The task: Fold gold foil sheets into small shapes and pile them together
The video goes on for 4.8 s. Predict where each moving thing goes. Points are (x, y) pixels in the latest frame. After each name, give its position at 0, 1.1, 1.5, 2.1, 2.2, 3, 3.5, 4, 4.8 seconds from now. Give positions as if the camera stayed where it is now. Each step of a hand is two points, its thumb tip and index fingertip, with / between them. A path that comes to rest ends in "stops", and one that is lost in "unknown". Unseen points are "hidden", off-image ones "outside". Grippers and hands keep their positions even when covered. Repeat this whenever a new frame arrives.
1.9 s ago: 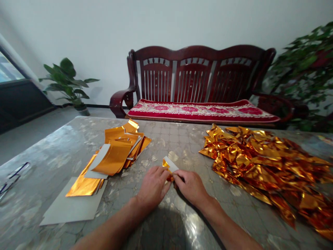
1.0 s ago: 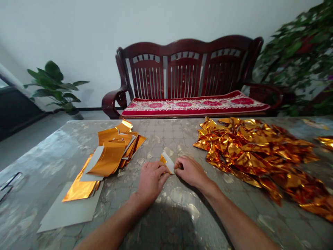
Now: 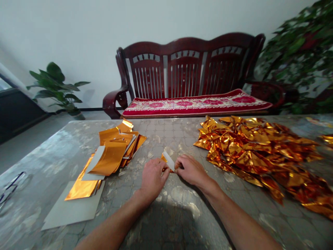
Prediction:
gold foil sheet with white backing: (168, 162) (168, 162) (168, 162) (168, 163) (168, 163) (167, 166) (166, 165) (158, 174) (165, 171)
left hand: (168, 169)/(167, 171) (167, 169)/(166, 168) (168, 169)/(167, 169) (164, 167)/(166, 161) (165, 167)/(167, 159) (166, 173)/(167, 170) (165, 168)/(158, 163) (158, 162)/(158, 161) (161, 175)/(165, 178)
right hand: (179, 170)/(177, 169) (180, 170)/(178, 170) (172, 168)/(177, 168) (176, 167)/(177, 168) (177, 167)/(177, 168) (171, 169)/(172, 172) (172, 169)/(173, 170) (172, 165)/(172, 160) (172, 165)/(171, 168)

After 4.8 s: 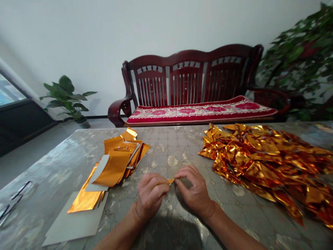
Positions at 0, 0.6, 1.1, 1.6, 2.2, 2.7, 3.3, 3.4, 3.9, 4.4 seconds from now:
gold foil sheet with white backing: (170, 183) (168, 184) (177, 192) (180, 189) (175, 187) (165, 168) (166, 167) (166, 167) (163, 165) (166, 168)
left hand: (166, 187)/(169, 191) (164, 185)/(169, 184) (171, 182)/(174, 181) (177, 186)/(177, 186) (180, 184)/(178, 188) (165, 169)/(164, 165) (169, 171)/(167, 166) (171, 172)/(168, 168) (168, 169)/(165, 167) (171, 172)/(170, 171)
right hand: (177, 177)/(176, 180) (178, 174)/(178, 177) (177, 172)/(176, 174) (177, 172)/(174, 173) (176, 172)/(170, 165) (187, 165)/(185, 159) (171, 172)/(172, 167) (171, 171)/(172, 169) (173, 170)/(171, 161) (176, 172)/(176, 173)

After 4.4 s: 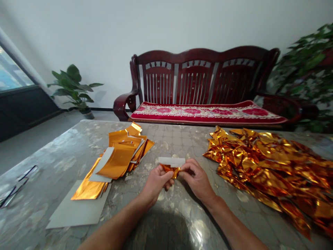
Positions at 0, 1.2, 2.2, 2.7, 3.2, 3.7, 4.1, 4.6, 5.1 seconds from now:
gold foil sheet with white backing: (171, 167) (171, 168) (173, 170) (174, 174) (175, 175) (176, 176) (178, 177) (177, 177) (175, 176)
left hand: (176, 171)/(174, 169) (180, 178)/(178, 183) (172, 167)/(170, 180) (170, 167)/(168, 166) (167, 169)/(168, 172) (165, 168)/(169, 175) (173, 169)/(169, 177) (172, 170)/(168, 178) (168, 170)/(165, 169)
right hand: (181, 171)/(181, 172) (178, 172)/(180, 167) (178, 170)/(180, 170) (181, 170)/(179, 168) (183, 171)/(180, 171) (184, 172)/(181, 170) (185, 172)/(182, 172) (185, 166)/(180, 173) (182, 172)/(177, 165)

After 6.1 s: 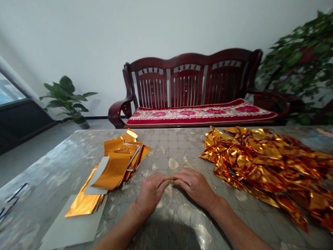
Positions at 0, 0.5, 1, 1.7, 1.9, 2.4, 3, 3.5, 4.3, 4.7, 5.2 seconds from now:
gold foil sheet with white backing: (172, 180) (170, 177) (171, 178) (171, 170) (167, 167) (159, 171) (162, 173) (169, 176) (167, 181) (169, 180) (170, 175)
left hand: (169, 180)/(172, 180) (168, 178)/(165, 177) (164, 175)/(167, 177) (169, 183)/(174, 169) (169, 179)/(176, 166) (154, 165)/(157, 160) (155, 166)/(160, 164) (170, 177)/(171, 176) (171, 173)/(168, 180) (168, 171)/(169, 179) (164, 172)/(168, 167)
right hand: (175, 180)/(172, 180) (179, 176)/(175, 178) (178, 177)/(173, 177) (180, 174)/(177, 163) (174, 176)/(174, 163) (180, 167)/(174, 165) (175, 171)/(173, 176) (173, 175)/(173, 182) (173, 172)/(170, 175) (174, 173)/(174, 176) (178, 168)/(179, 171)

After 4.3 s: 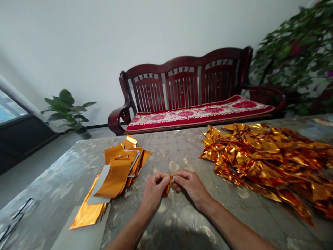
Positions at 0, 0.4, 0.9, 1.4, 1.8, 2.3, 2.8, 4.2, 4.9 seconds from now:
gold foil sheet with white backing: (168, 184) (169, 184) (170, 178) (170, 179) (169, 179) (170, 178) (170, 179) (171, 176) (171, 176)
left hand: (171, 176)/(169, 183) (168, 174)/(170, 182) (164, 175)/(168, 170) (164, 174)/(162, 171) (163, 174)/(164, 173) (161, 175)/(165, 175) (163, 180)/(165, 177) (163, 176)/(164, 178) (164, 177)/(165, 176)
right hand: (172, 175)/(170, 178) (174, 176)/(175, 179) (178, 170)/(179, 173) (176, 173)/(180, 175) (176, 172)/(180, 175) (177, 171)/(182, 174) (178, 172)/(182, 174) (180, 174)/(181, 176) (179, 176)/(178, 175)

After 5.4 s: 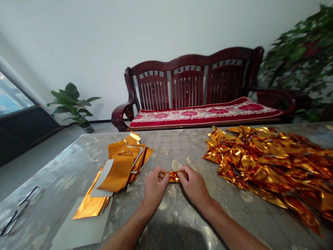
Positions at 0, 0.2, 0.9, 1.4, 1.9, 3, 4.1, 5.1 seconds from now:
gold foil sheet with white backing: (173, 177) (174, 177) (174, 178) (173, 180) (174, 180) (174, 181) (173, 178) (169, 171)
left hand: (168, 174)/(167, 177) (168, 174)/(171, 175) (171, 175)/(168, 178) (172, 175)/(171, 180) (174, 176)/(169, 178) (176, 178)/(171, 182) (169, 173)/(173, 175) (164, 168)/(165, 168)
right hand: (179, 173)/(178, 174) (180, 174)/(178, 175) (178, 175)/(178, 178) (178, 176)/(177, 180) (179, 176)/(178, 179) (178, 177)/(177, 182) (181, 177)/(174, 170) (185, 169)/(181, 164)

